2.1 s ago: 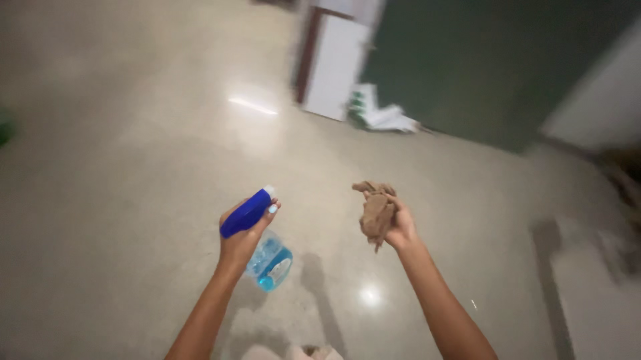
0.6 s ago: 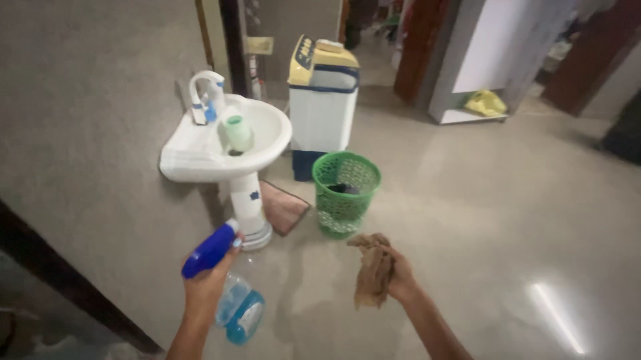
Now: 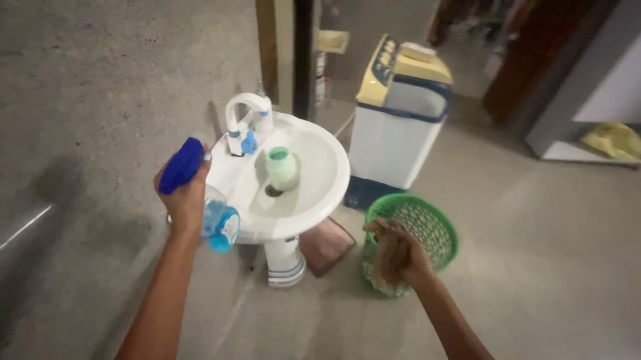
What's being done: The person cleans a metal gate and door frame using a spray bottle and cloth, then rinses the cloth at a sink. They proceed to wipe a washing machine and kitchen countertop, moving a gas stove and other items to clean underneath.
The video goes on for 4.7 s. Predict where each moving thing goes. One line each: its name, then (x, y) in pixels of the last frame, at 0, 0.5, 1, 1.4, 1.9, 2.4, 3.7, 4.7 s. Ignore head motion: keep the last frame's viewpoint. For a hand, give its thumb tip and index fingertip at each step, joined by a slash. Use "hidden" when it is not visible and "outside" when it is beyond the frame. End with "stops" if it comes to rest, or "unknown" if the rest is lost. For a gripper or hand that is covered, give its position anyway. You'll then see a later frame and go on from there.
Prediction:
blue spray bottle: (206, 203) (217, 141) (208, 135) (214, 147) (215, 153) (249, 123) (218, 132) (218, 132)
brown cloth: (389, 252) (310, 135) (297, 141) (298, 142) (240, 151) (285, 135) (273, 126) (266, 149)
pale green plastic jar: (281, 168) (281, 168) (281, 168) (276, 173) (201, 186) (193, 193) stops
left hand: (207, 155)/(199, 155) (214, 104)/(209, 103) (205, 99)/(198, 98) (210, 105)/(201, 107) (214, 109)/(201, 107) (251, 88)/(241, 86) (273, 139)/(251, 143) (254, 141)/(260, 136)
right hand: (396, 231)/(385, 225) (300, 148)/(308, 122) (284, 138)/(282, 139) (283, 139)/(280, 144) (221, 141)/(217, 144) (269, 124)/(266, 130) (253, 137)/(246, 131) (258, 137)/(255, 142)

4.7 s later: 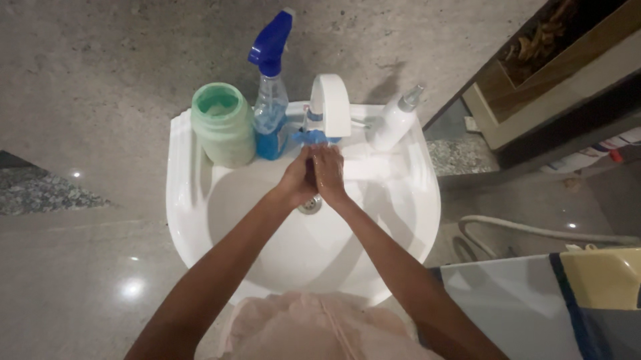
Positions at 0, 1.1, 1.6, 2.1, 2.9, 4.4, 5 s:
brown cloth: (311, 170) (313, 171) (324, 171) (324, 180) (323, 166) (311, 187) (319, 185)
left hand: (306, 147)/(328, 150) (301, 154)/(313, 158) (327, 150)/(333, 162) (318, 162)/(308, 146) (321, 153)/(330, 163) (311, 163)/(313, 172) (303, 158)/(327, 158)
right hand: (317, 149)/(317, 149) (323, 143)/(310, 155) (348, 150)/(336, 147) (324, 153)/(315, 153) (339, 154)/(328, 152) (339, 138)/(316, 136) (305, 138)/(304, 135)

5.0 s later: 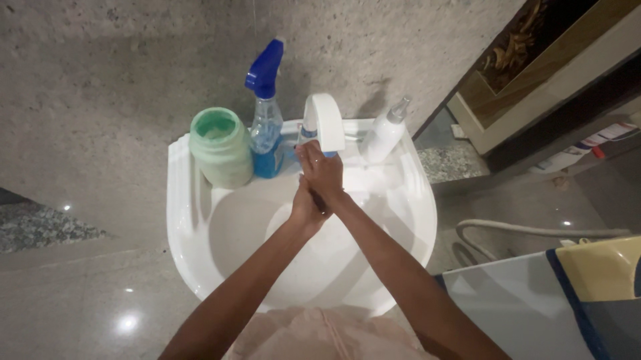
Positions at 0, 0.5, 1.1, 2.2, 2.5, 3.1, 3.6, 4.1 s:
brown cloth: (319, 200) (314, 214) (321, 216) (321, 210) (317, 200) (309, 189) (329, 178) (318, 186)
left hand: (301, 175)/(324, 173) (315, 174)/(323, 205) (331, 185)/(330, 201) (329, 171)/(324, 185) (311, 159)/(301, 146) (298, 166)/(320, 172) (322, 154)/(337, 170) (317, 183)/(316, 165)
right hand: (302, 155)/(301, 152) (308, 171)/(309, 168) (304, 168)/(305, 166) (301, 163)/(298, 164) (314, 180)/(306, 175) (313, 155)/(307, 165) (343, 157)/(331, 155) (320, 157)/(306, 159)

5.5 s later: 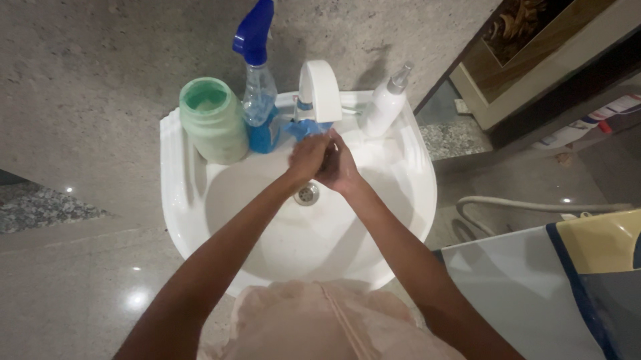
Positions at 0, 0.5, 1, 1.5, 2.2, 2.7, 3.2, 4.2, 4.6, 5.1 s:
brown cloth: (330, 160) (305, 146) (309, 174) (343, 229) (308, 188) (307, 165) (297, 161) (332, 159) (314, 150) (315, 148)
left hand: (324, 139)/(327, 141) (266, 148)/(274, 146) (274, 160)/(285, 163) (284, 168)/(292, 170) (275, 168)/(283, 169) (274, 162)/(284, 165) (281, 137)/(315, 146) (328, 140)/(325, 132) (301, 147)/(299, 141) (298, 128)/(322, 138)
right hand: (331, 133)/(310, 138) (307, 123)/(302, 129) (296, 172)/(293, 172) (335, 246)/(336, 246) (295, 183)/(295, 185) (295, 139)/(292, 150) (302, 132)/(295, 150) (335, 130)/(312, 131) (319, 120)/(317, 141) (325, 129)/(311, 138)

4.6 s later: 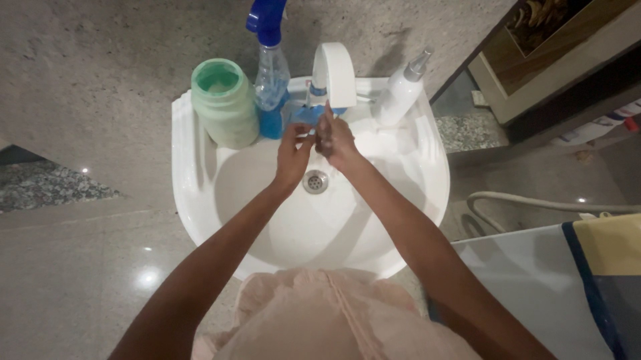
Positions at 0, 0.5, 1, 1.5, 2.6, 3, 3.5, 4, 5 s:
brown cloth: (324, 137) (326, 136) (338, 147) (334, 149) (329, 156) (328, 170) (327, 177) (330, 178) (331, 167)
left hand: (312, 134)/(311, 127) (309, 114)/(334, 125) (332, 117)/(335, 128) (323, 128)/(319, 115) (304, 117)/(349, 129) (349, 136)/(342, 151) (355, 147)/(350, 157) (352, 145)/(343, 166) (355, 148)/(347, 153)
right hand: (331, 107)/(329, 128) (337, 116)/(322, 125) (349, 120)/(324, 121) (336, 119)/(330, 128) (317, 121)/(319, 113) (308, 130)/(315, 128) (308, 130)/(312, 128) (306, 135)/(303, 135) (311, 124)/(309, 125)

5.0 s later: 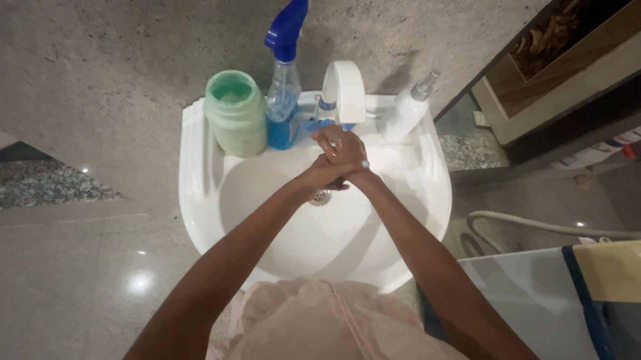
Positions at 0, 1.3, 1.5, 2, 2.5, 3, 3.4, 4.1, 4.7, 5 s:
brown cloth: (337, 180) (333, 178) (344, 161) (340, 166) (336, 156) (339, 161) (355, 163) (340, 148) (333, 158) (348, 150)
left hand: (362, 163)/(353, 168) (360, 165)/(342, 165) (366, 175)/(340, 147) (341, 138)/(324, 145) (330, 127)/(341, 137) (342, 135)/(347, 148) (354, 150)/(356, 147) (325, 146)/(322, 139) (327, 128)/(350, 137) (348, 140)/(352, 141)
right hand: (319, 137)/(317, 138) (327, 140)/(321, 141) (346, 141)/(329, 145) (340, 137)/(337, 150) (352, 127)/(330, 138) (345, 136)/(340, 140) (366, 131)/(334, 141) (348, 118)/(341, 133) (335, 130)/(330, 133) (356, 135)/(355, 127)

